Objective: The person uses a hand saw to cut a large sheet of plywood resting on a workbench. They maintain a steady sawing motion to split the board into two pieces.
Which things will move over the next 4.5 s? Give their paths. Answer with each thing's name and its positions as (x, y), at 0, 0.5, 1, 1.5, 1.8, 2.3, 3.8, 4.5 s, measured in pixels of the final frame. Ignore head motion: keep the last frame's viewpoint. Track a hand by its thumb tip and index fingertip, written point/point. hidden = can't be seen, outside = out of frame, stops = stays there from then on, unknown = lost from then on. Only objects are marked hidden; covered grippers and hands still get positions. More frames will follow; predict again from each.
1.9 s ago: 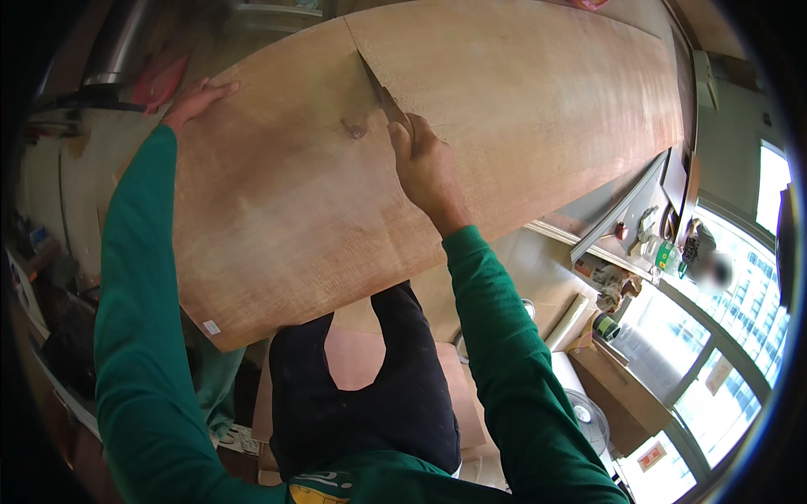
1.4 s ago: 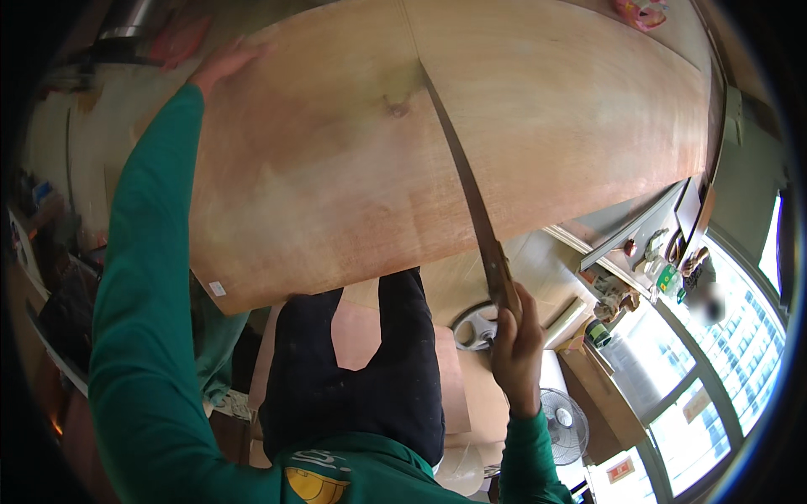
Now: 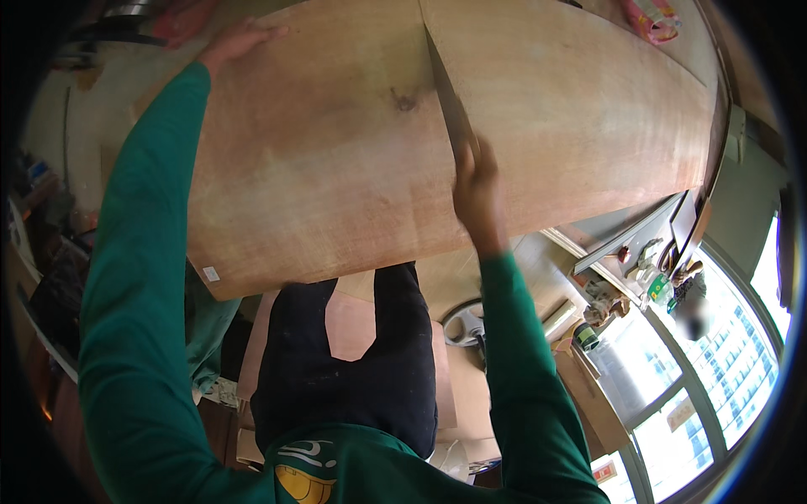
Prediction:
hand saw with wooden handle: (453, 108) (463, 161) (482, 209) (487, 230) (448, 91) (447, 86) (489, 228) (456, 119)
right hand: (464, 159)/(473, 147) (488, 224)/(493, 204) (496, 264)/(503, 242) (509, 310)/(512, 285) (465, 134)/(469, 123) (465, 147)/(472, 132) (516, 311)/(517, 290) (477, 202)/(485, 185)

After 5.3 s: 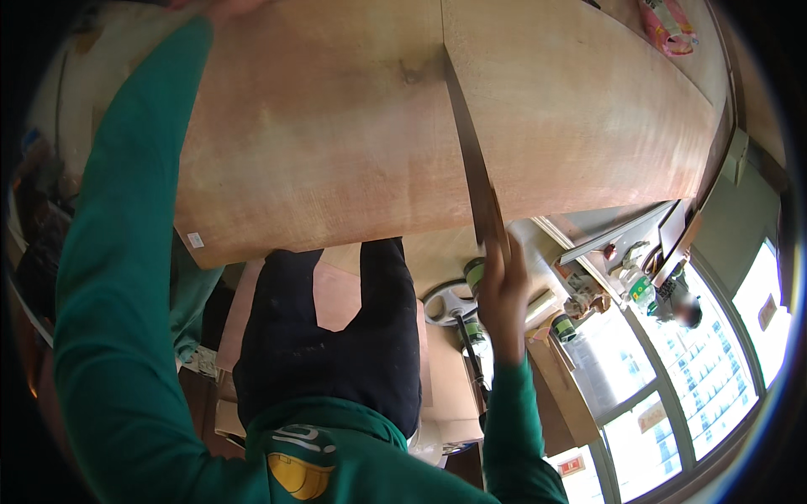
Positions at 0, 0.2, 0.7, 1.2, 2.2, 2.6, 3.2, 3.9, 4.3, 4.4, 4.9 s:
hand saw with wooden handle: (477, 176) (486, 196) (490, 220) (486, 221) (467, 126) (468, 126) (466, 97) (466, 128) (463, 91) (463, 93) (461, 98)
right hand: (494, 246)/(499, 226) (498, 256)/(503, 236) (501, 291)/(509, 268) (496, 300)/(503, 278) (480, 182)/(485, 169) (479, 185)/(487, 169) (476, 155)/(482, 142) (477, 189)/(486, 175) (470, 130)/(477, 121) (474, 146)/(479, 136) (474, 160)/(481, 149)

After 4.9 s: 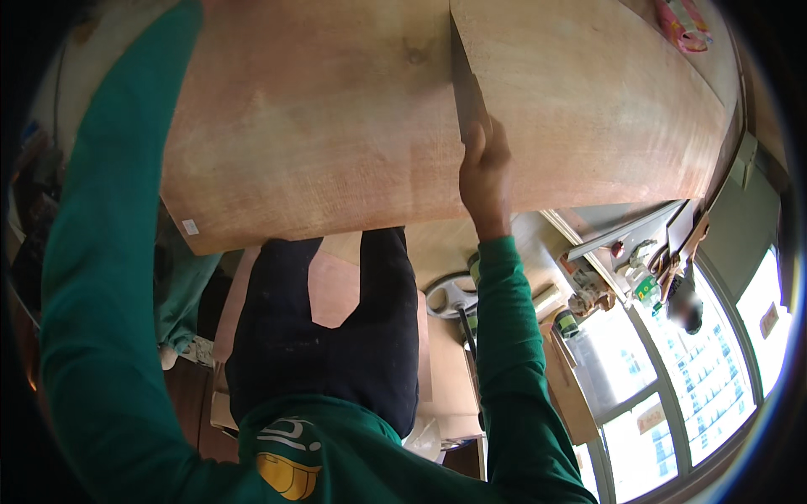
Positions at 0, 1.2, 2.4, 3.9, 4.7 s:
hand saw with wooden handle: (465, 86) (438, 68) stops
large plywood sheet: (439, 96) (497, 109) (475, 69) (460, 57) (485, 41)
left hand: outside (284, 209)/(269, 164) (202, 215)/(223, 205) (182, 189)/(206, 182) (179, 87)/(151, 97)
right hand: (480, 145)/(486, 134) (450, 244)/(475, 229) (436, 191)/(417, 189) (408, 180)/(388, 180) (475, 115)/(464, 117)

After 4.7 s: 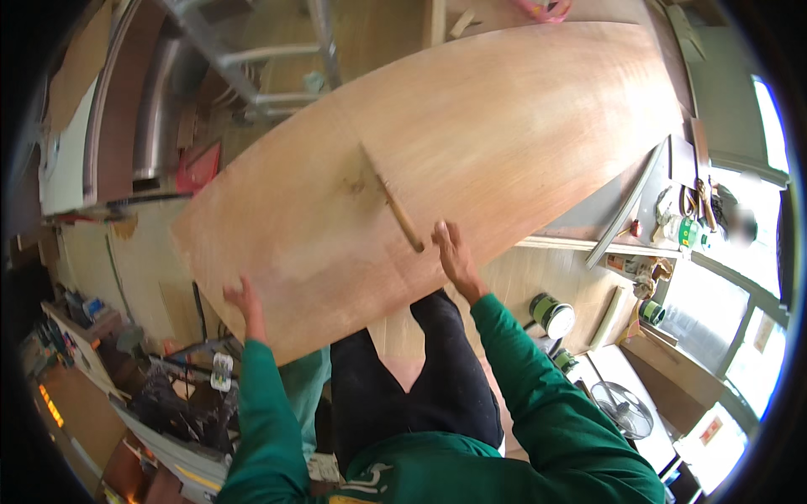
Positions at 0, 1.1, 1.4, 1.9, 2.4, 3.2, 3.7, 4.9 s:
hand saw with wooden handle: (388, 197) (436, 255) (419, 232) (408, 208) (411, 202) (445, 279) (440, 267) (450, 283)
large plywood sheet: (422, 170) (396, 212) (394, 210) (395, 208) (403, 208) (396, 208) hidden (395, 206)
left hand: (246, 272)/(226, 281) (292, 129)/(277, 132) (292, 126)/(285, 126) (296, 133)/(273, 129) (302, 130)/(275, 122) (289, 135)/(263, 130) unknown
right hand: (440, 228)/(441, 226) (442, 287)/(448, 270) (432, 274)/(439, 257) (418, 246)/(425, 232) (420, 242)/(427, 227) (471, 339)/(474, 317) (461, 317)/(466, 298) (477, 342)/(481, 322)

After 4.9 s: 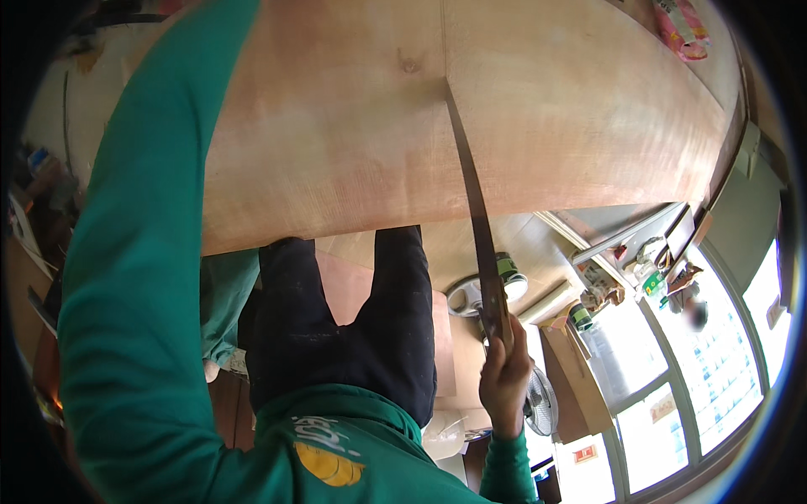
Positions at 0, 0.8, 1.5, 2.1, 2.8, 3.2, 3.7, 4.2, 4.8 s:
hand saw with wooden handle: (483, 237) (467, 130) (465, 163) (472, 209) (480, 247) (471, 212) (463, 172) (461, 145) (465, 172)
right hand: (493, 322)/(503, 300) (472, 196)/(481, 184) (474, 225)/(482, 211) (485, 279)/(493, 260) (491, 336)/(499, 314) (480, 282)/(491, 260) (472, 240)/(482, 224) (467, 199)/(478, 185) (471, 232)/(481, 217)

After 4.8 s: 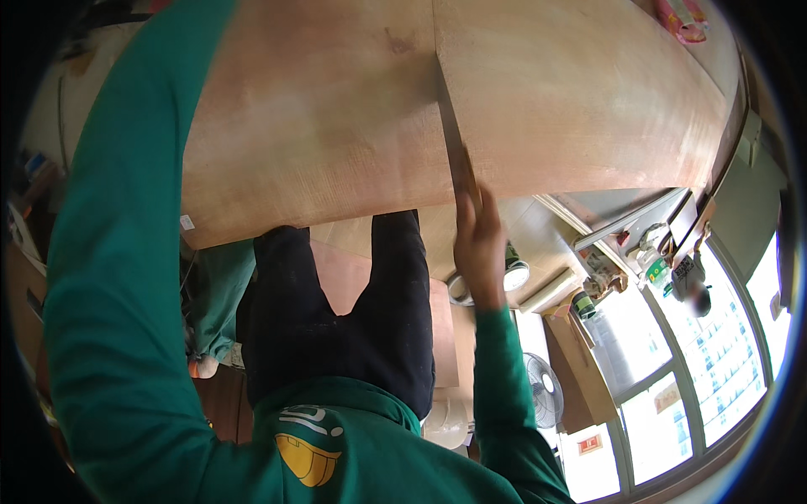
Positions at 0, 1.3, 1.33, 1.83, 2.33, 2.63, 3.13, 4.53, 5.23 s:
hand saw with wooden handle: (455, 149) (474, 232) (472, 217) (475, 239) (480, 245) (451, 127) (451, 121) (458, 182) (449, 195)
large plywood sheet: (426, 88) (424, 87) (425, 86) (422, 85) (423, 87) (427, 85) (429, 84) (453, 104) (405, 83)
right hand: (465, 212)/(475, 196) (488, 317)/(495, 293) (489, 310)/(496, 287) (495, 343)/(503, 317) (501, 353)/(506, 330) (461, 168)/(470, 157) (456, 170)/(465, 157) (464, 271)/(479, 250) (430, 280)/(448, 259)

